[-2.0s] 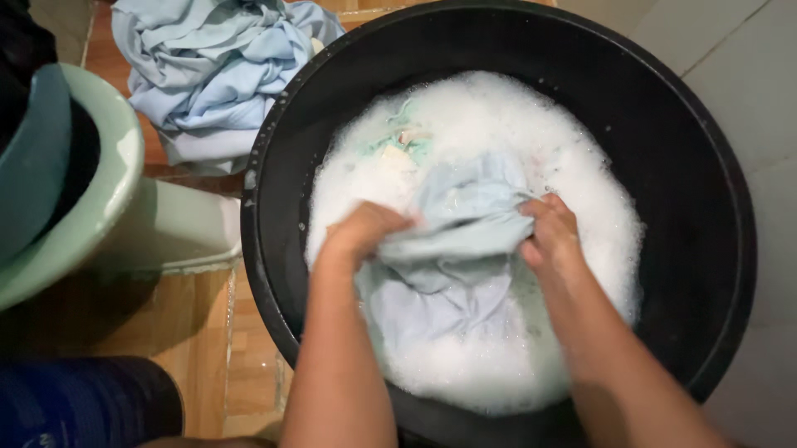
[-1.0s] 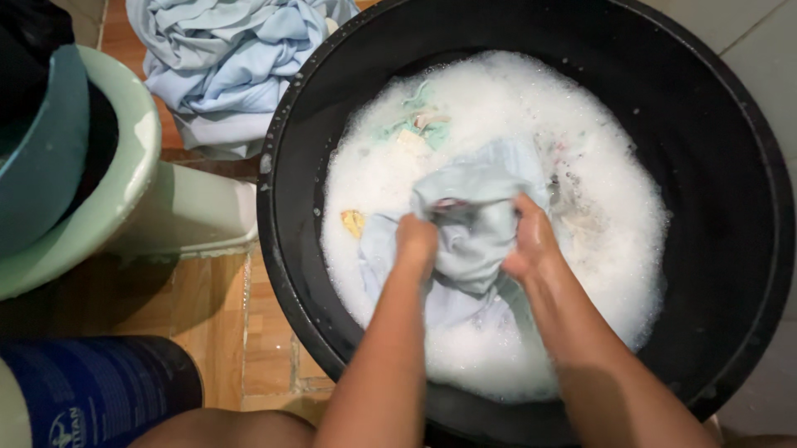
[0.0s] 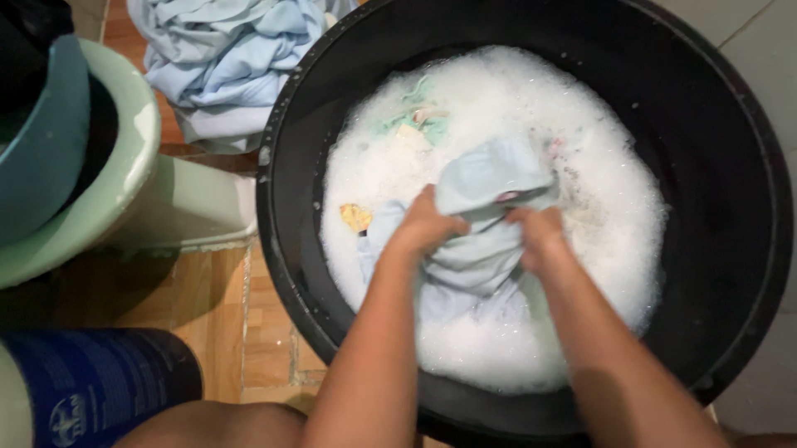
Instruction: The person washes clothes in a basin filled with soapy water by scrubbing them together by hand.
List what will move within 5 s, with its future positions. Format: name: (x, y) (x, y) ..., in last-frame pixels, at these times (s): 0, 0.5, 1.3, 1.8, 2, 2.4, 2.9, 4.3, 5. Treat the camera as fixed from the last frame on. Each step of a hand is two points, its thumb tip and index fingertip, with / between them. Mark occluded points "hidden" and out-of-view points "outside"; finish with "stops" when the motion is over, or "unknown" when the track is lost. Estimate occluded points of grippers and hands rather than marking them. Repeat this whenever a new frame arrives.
left hand: (471, 212)/(444, 188) (432, 195)/(443, 182) (471, 200)/(475, 188) (440, 200)/(446, 186) (480, 223)/(464, 205) (447, 201)/(452, 190) (437, 215)/(431, 204) (477, 176)/(455, 169) (483, 214)/(474, 207)
right hand: (505, 212)/(504, 197) (470, 229)/(469, 215) (504, 212)/(501, 196) (488, 226)/(495, 223) (512, 189)/(505, 184) (489, 222)/(505, 211) (482, 212)/(476, 190) (506, 210)/(493, 202) (511, 183)/(483, 181)

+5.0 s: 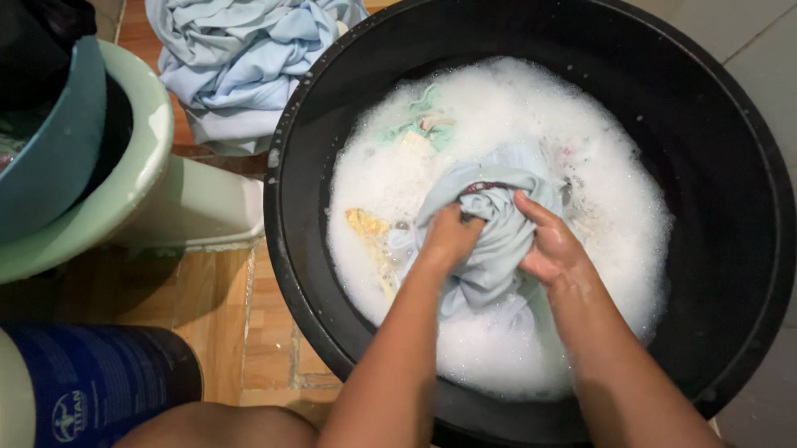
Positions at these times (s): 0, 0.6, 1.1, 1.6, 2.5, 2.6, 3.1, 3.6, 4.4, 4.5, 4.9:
light blue shirt: (492, 230) (511, 203) (515, 229) (519, 229) (531, 229) (524, 223) (524, 232) (521, 226) (519, 201) (528, 209) (507, 188)
left hand: (487, 222)/(478, 214) (338, 155)/(342, 150) (424, 245)/(423, 206) (418, 206)/(413, 205) (448, 201)/(464, 210) (435, 194)/(457, 205) (447, 201)/(422, 180) (424, 193)/(445, 187) (418, 191)/(427, 201) (419, 199)/(425, 206) (407, 160)/(423, 162)
right hand: (516, 191)/(488, 189) (696, 150)/(763, 156) (473, 231)/(480, 195) (481, 229)/(484, 198) (462, 197)/(464, 215) (438, 208)/(442, 218) (453, 251)/(450, 189) (412, 211)/(425, 189) (423, 175)/(425, 151) (396, 152)/(401, 120) (427, 167)/(426, 145)

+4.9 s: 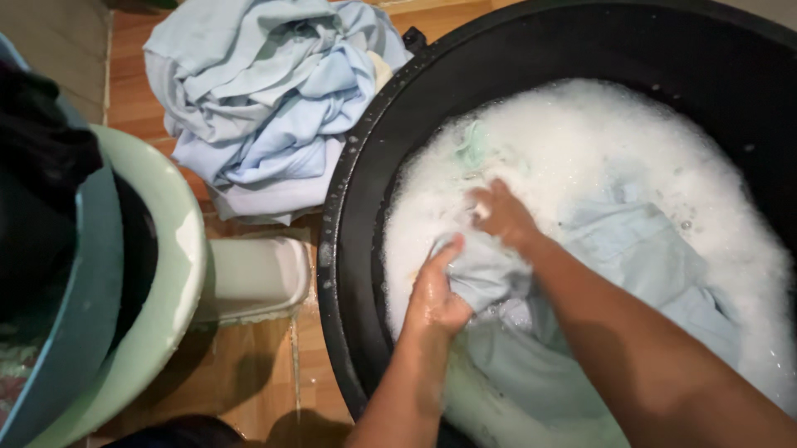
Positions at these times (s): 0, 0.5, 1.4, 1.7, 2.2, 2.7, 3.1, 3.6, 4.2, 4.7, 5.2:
light blue shirt: (598, 280) (618, 302) (621, 318) (627, 311) (599, 308) (619, 324) (619, 314) (620, 313) (624, 317) (625, 326) (638, 326)
cream soap bar: hidden hidden (576, 300) (597, 301) (626, 301) (658, 324) (701, 354) stops
left hand: (465, 242)/(482, 239) (526, 284)/(529, 281) (544, 264)/(543, 259) (587, 303)/(582, 297) (540, 268)/(524, 268) (496, 255)/(506, 241) (523, 276)/(542, 299) (536, 251)/(533, 257) (513, 258)/(530, 269) (600, 296)/(604, 270) (547, 275)/(554, 273)
right hand: (474, 220)/(469, 193) (562, 271)/(528, 261) (569, 302)/(529, 286) (620, 276)/(573, 265) (598, 307)/(608, 284) (568, 291)/(572, 244) (541, 285)/(541, 292) (531, 330)/(552, 235) (530, 284)/(533, 281) (544, 309)/(553, 245) (530, 284)/(532, 282)

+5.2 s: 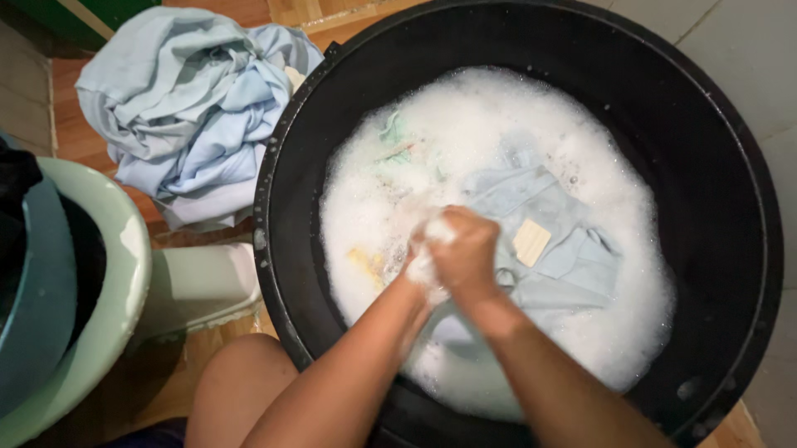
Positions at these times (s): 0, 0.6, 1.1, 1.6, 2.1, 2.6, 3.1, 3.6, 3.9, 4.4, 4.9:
light blue shirt: (529, 246) (497, 238) (519, 242) (504, 248) (514, 250) (498, 248) (491, 246) (500, 238) (505, 247) (470, 222) (469, 207)
cream soap bar: (530, 241) (530, 241) hidden hidden hidden hidden (517, 254) (472, 250) (436, 246) hidden hidden
left hand: (460, 222)/(469, 220) (361, 145)/(371, 159) (449, 233)/(437, 222) (430, 215)/(415, 210) (387, 207)/(396, 196) (393, 194)/(405, 191) (456, 273)/(443, 250) (461, 278)/(455, 248) (434, 249)/(421, 219) (432, 226)/(413, 185) (406, 207)/(403, 194)
right hand: (427, 221)/(430, 221) (433, 261)/(440, 228) (430, 227)/(437, 218) (477, 210)/(490, 193) (410, 231)/(415, 209) (476, 205)/(486, 197) (505, 252)/(502, 250) (451, 241)/(446, 220) (424, 240)/(429, 221) (508, 297)/(513, 249) (540, 145)/(524, 133)

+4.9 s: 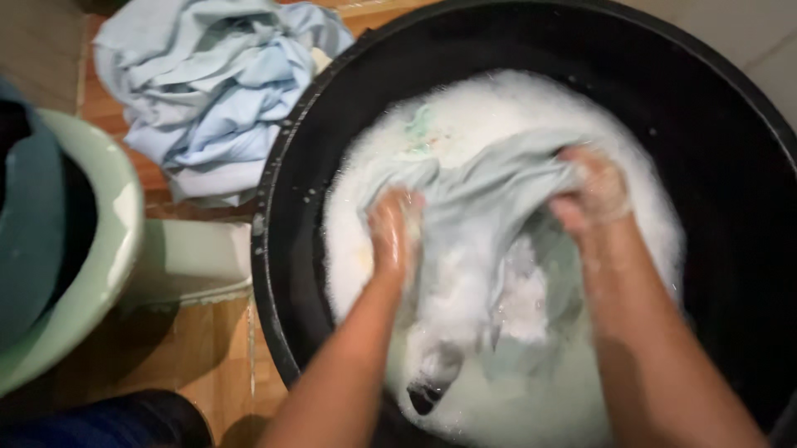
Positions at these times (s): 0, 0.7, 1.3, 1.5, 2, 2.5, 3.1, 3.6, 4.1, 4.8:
light blue shirt: (473, 218) (472, 208) (465, 214) (467, 211) (461, 219) (458, 218) (450, 239) (479, 235) (449, 237) (478, 244)
cream soap bar: hidden hidden (418, 268) hidden hidden hidden (346, 227) (347, 242) stops
left hand: (408, 210)/(407, 197) (482, 243)/(466, 228) (439, 238)/(442, 227) (500, 242)/(491, 229) (467, 235)/(479, 229) (453, 234)/(468, 235) (350, 229)/(323, 207) (457, 240)/(450, 230) (341, 212)/(367, 196) (469, 224)/(469, 201)
right hand: (555, 161)/(541, 146) (476, 215)/(478, 197) (424, 253)/(423, 246) (445, 233)/(450, 219) (475, 211)/(472, 189) (470, 208)/(466, 207) (445, 238)/(450, 197) (512, 166)/(526, 149) (443, 234)/(438, 204) (462, 208)/(481, 213)

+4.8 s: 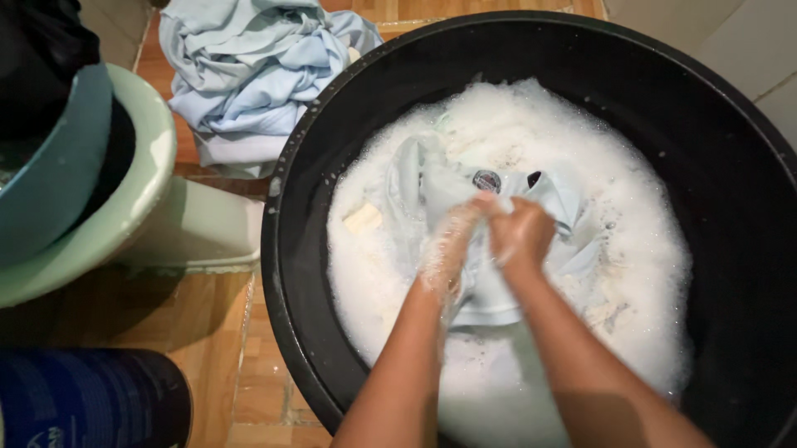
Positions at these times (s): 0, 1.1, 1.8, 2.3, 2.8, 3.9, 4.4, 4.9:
light blue shirt: (486, 236) (481, 256) (482, 245) (498, 249) (493, 245) (499, 238) (475, 238) (460, 224)
left hand: (481, 209)/(483, 195) (445, 198)/(458, 204) (470, 200)/(467, 185) (459, 217)/(457, 206) (455, 193)/(454, 184) (455, 210)/(461, 202) (522, 270)/(498, 196) (396, 161)/(413, 137)
right hand: (475, 203)/(491, 211) (458, 207)/(471, 221) (465, 262)/(472, 199) (429, 221)/(447, 216) (547, 190)/(566, 185) (443, 226)/(454, 219) (548, 190)/(527, 193) (484, 242)/(511, 191)

